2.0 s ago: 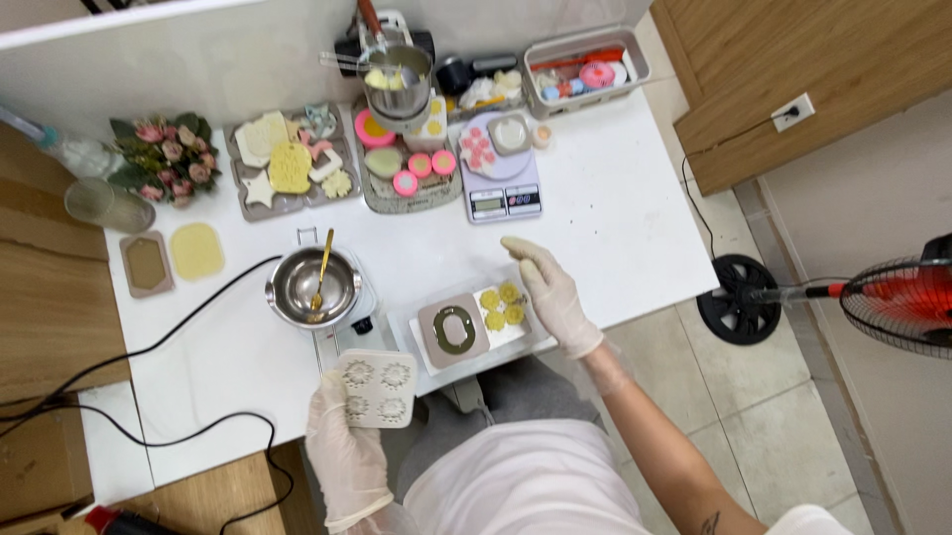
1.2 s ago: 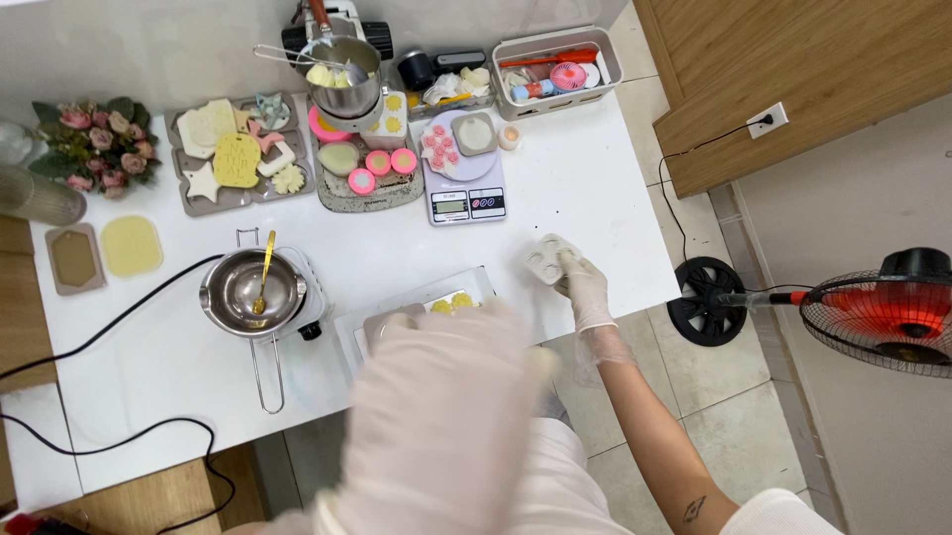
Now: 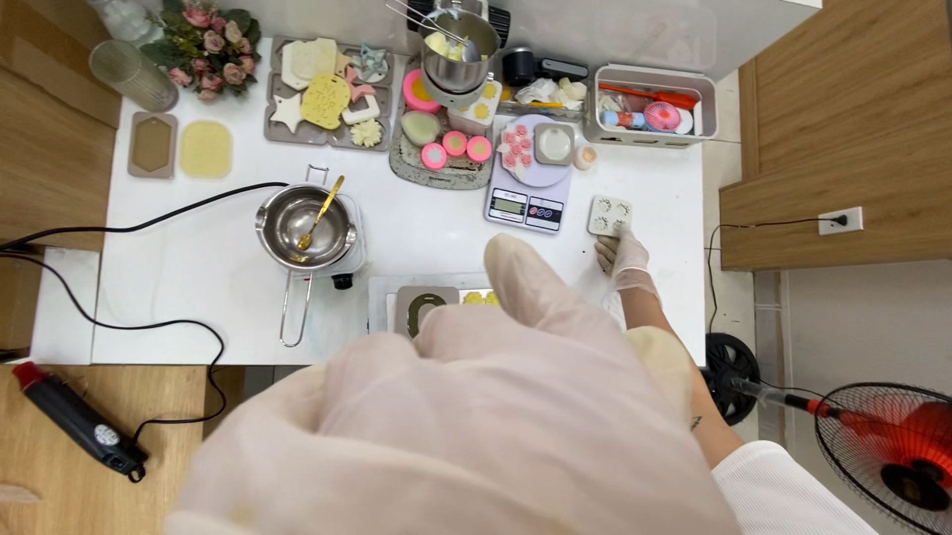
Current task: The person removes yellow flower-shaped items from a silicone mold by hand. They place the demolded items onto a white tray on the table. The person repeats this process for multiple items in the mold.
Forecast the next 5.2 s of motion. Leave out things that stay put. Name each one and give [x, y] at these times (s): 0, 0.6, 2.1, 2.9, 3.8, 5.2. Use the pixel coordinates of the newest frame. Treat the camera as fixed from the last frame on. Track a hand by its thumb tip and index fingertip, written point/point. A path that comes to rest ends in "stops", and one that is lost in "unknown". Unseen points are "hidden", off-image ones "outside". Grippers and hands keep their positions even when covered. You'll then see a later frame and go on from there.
white silicone mold with yellow flowers: [480, 103] [480, 103] [480, 103] [480, 103] [475, 177] [350, 328]
left hand: [493, 372]/[455, 312] [317, 426]/[311, 420] [319, 433]/[326, 429] [305, 454]/[318, 444] [331, 413]/[323, 395] [388, 319]/[372, 275]
right hand: [619, 214]/[607, 223] [586, 217]/[602, 225] [473, 217]/[559, 180] [499, 175]/[547, 129] [464, 203]/[497, 152] [403, 337]/[435, 283]

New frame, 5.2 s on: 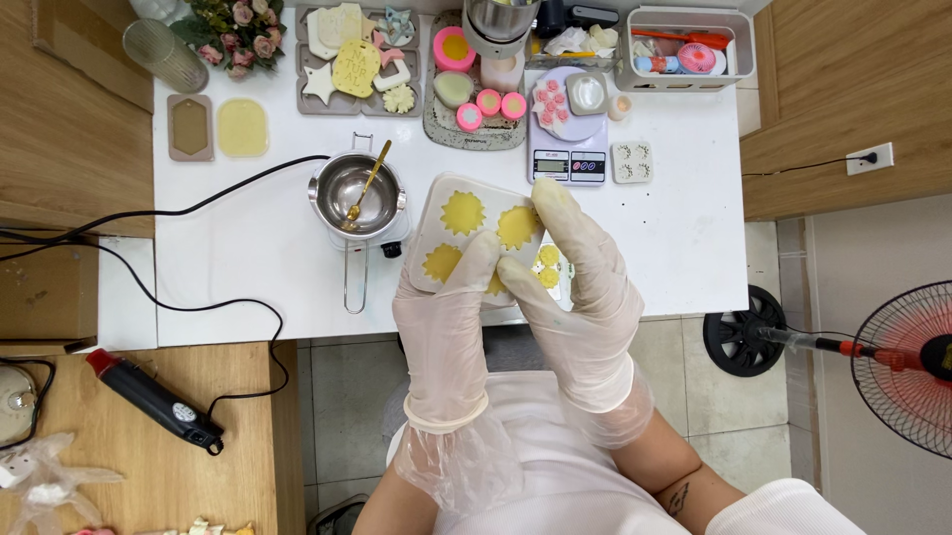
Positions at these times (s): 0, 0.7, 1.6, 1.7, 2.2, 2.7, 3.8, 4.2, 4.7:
white silicone mold with yellow flowers: [476, 241] [478, 244] [500, 277] [501, 278] [486, 245] [503, 222] [506, 217] [478, 179] [487, 186]
yellow flower-shaped piece: hidden hidden hidden hidden hidden hidden [479, 238] [473, 215] [486, 225]
yellow flower-shaped piece: hidden hidden hidden hidden hidden hidden [493, 188] [451, 167] [462, 175]
left hand: [487, 244]/[459, 204] [460, 250]/[453, 219] [460, 238]/[477, 244] [460, 237]/[478, 243] [447, 198]/[464, 219] [448, 210]/[469, 230] [457, 203]/[476, 213] [440, 199]/[466, 196] [436, 215]/[478, 213]
right hand: [502, 263]/[548, 199] [522, 221]/[512, 217] [522, 218]/[512, 239] [521, 213]/[515, 237] [523, 188]/[499, 200] [495, 211]/[501, 186] [516, 192]/[509, 160] [497, 187]/[502, 160] [512, 192]/[493, 163]

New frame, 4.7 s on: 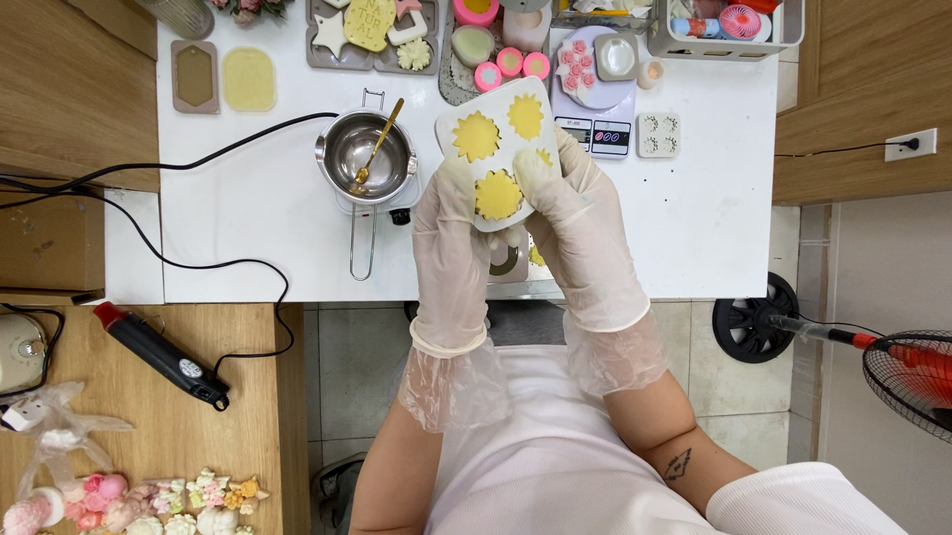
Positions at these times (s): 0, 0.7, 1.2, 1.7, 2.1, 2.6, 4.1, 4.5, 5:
white silicone mold with yellow flowers: [503, 152] [516, 150] [516, 166] [505, 168] [512, 168] [512, 148] [421, 182] [354, 255] [385, 353]
yellow flower-shaped piece: [498, 195] [501, 197] [510, 214] [502, 222] [506, 223] [488, 214] [479, 282] [688, 262] [604, 231]
yellow flower-shaped piece: [476, 137] [486, 134] [481, 155] [472, 162] [480, 161] [473, 146] [389, 186] [322, 257] [356, 369]
left hand: [446, 179]/[491, 180] [451, 182]/[492, 198] [474, 172]/[502, 166] [461, 187]/[486, 167] [461, 184]/[494, 169] [444, 166]/[496, 147] [380, 211]/[401, 168] [311, 271]/[327, 225] [360, 397]/[363, 334]
right hand: [530, 160]/[511, 126] [527, 169]/[539, 112] [526, 181]/[536, 121] [519, 189]/[528, 119] [522, 191]/[533, 123] [497, 196]/[570, 96] [472, 298]/[501, 241] [662, 269]/[700, 244] [594, 240]/[602, 217]

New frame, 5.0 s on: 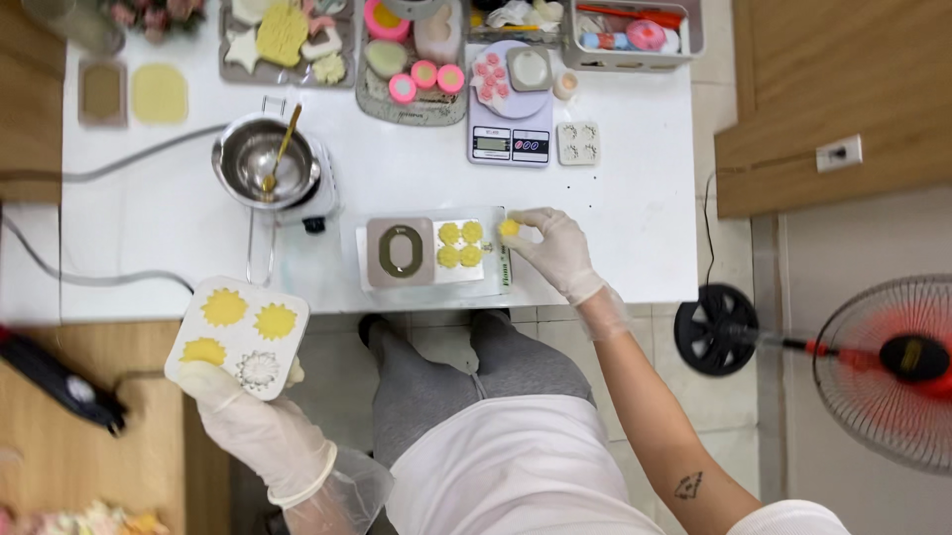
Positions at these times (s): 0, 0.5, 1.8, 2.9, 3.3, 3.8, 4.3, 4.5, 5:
white silicone mold with yellow flowers: [240, 337] [400, 444] [447, 304] [447, 245] [458, 259] [353, 199] [344, 199] [352, 199] [343, 222]
yellow flower-shaped piece: [509, 227] [481, 209] stops
yellow flower-shaped piece: [202, 352] [380, 467] [415, 320] [411, 248] [425, 252] [355, 237] [378, 225] [386, 227] [382, 247]
left hand: [189, 374]/[226, 323] [377, 487]/[380, 431] [420, 348]/[414, 297] [347, 259]/[377, 223] [361, 262]/[404, 244] [306, 242]/[343, 218] [335, 250]/[358, 207] [346, 247]/[361, 199] [311, 265]/[347, 202]
right hand: [506, 239]/[514, 218] [484, 222]/[476, 198] [534, 135]/[507, 126] [421, 214]/[397, 186] [430, 207]/[396, 198] [406, 207]/[398, 167] [395, 261]/[382, 180] [396, 263]/[389, 185] [398, 280]/[380, 188]

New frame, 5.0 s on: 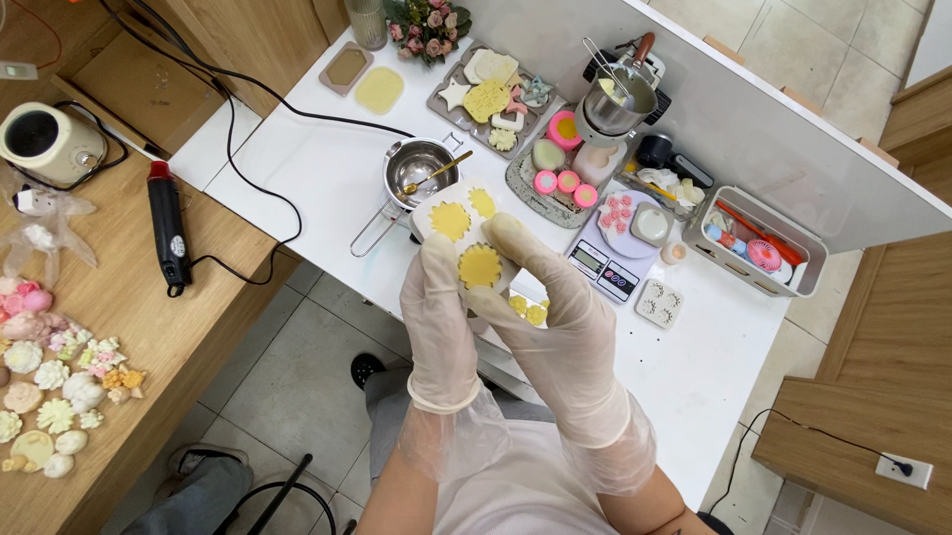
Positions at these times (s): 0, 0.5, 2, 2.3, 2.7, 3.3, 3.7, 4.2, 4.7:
white silicone mold with yellow flowers: [467, 233] [466, 231] [464, 233] [467, 237] [466, 238] [472, 238] [478, 230] [487, 229] [480, 245]
yellow flower-shaped piece: [479, 266] [483, 266] [489, 264] [491, 269] [493, 268] [494, 265] [492, 267] [452, 294] [519, 304]
left hand: [428, 245]/[472, 228] [432, 253]/[466, 232] [462, 255]/[472, 260] [467, 256]/[469, 267] [466, 258]/[472, 263] [460, 258]/[467, 265] [448, 255]/[472, 240] [494, 275]/[468, 239] [447, 265]/[461, 245]
right hand: [474, 294]/[510, 224] [477, 296]/[506, 231] [504, 264]/[498, 243] [502, 259]/[493, 239] [501, 264]/[496, 240] [513, 258]/[505, 240] [486, 282]/[500, 260] [449, 313]/[482, 261] [509, 325]/[564, 268]

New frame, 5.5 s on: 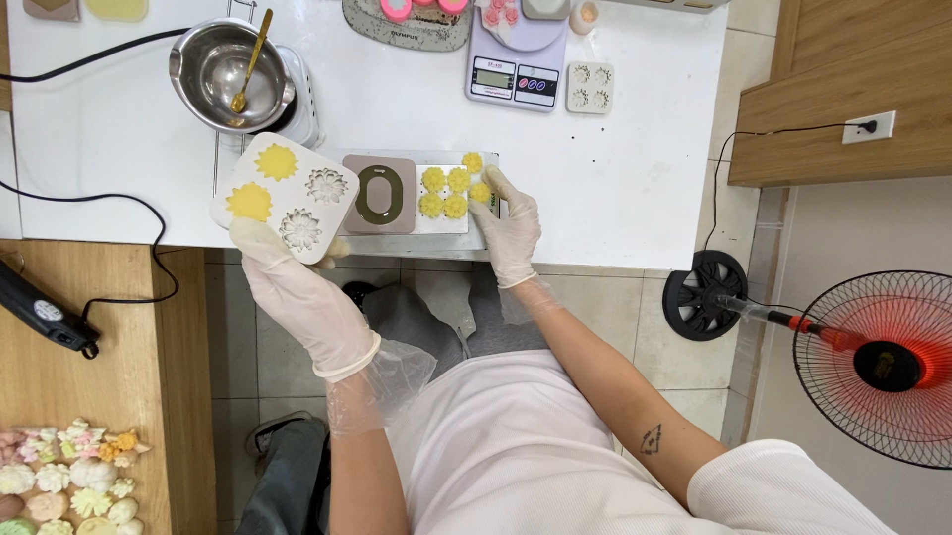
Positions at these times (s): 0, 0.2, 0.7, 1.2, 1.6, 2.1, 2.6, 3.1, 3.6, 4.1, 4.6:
white silicone mold with yellow flowers: [286, 196] [294, 195] [298, 201] [290, 212] [283, 219] [300, 248] [291, 288] [135, 245] [155, 202] [214, 230] [140, 233]
left hand: [243, 236]/[298, 219] [250, 235]/[302, 220] [254, 239]/[310, 229] [245, 251]/[303, 235] [238, 260]/[289, 236] [236, 303]/[281, 244] [195, 287]/[262, 252] [98, 263]/[147, 210] [132, 253]/[180, 207] [97, 233]/[212, 179] [105, 281]/[160, 197]
right hand: [468, 202]/[491, 168] [469, 199]/[491, 163] [469, 200]/[493, 164] [466, 199]/[489, 168] [469, 209]/[494, 175] [429, 148]/[403, 105] [237, 236]/[215, 186] [155, 305]/[1, 276] [184, 288]/[73, 183] [289, 288]/[201, 298] [216, 324]/[117, 236]

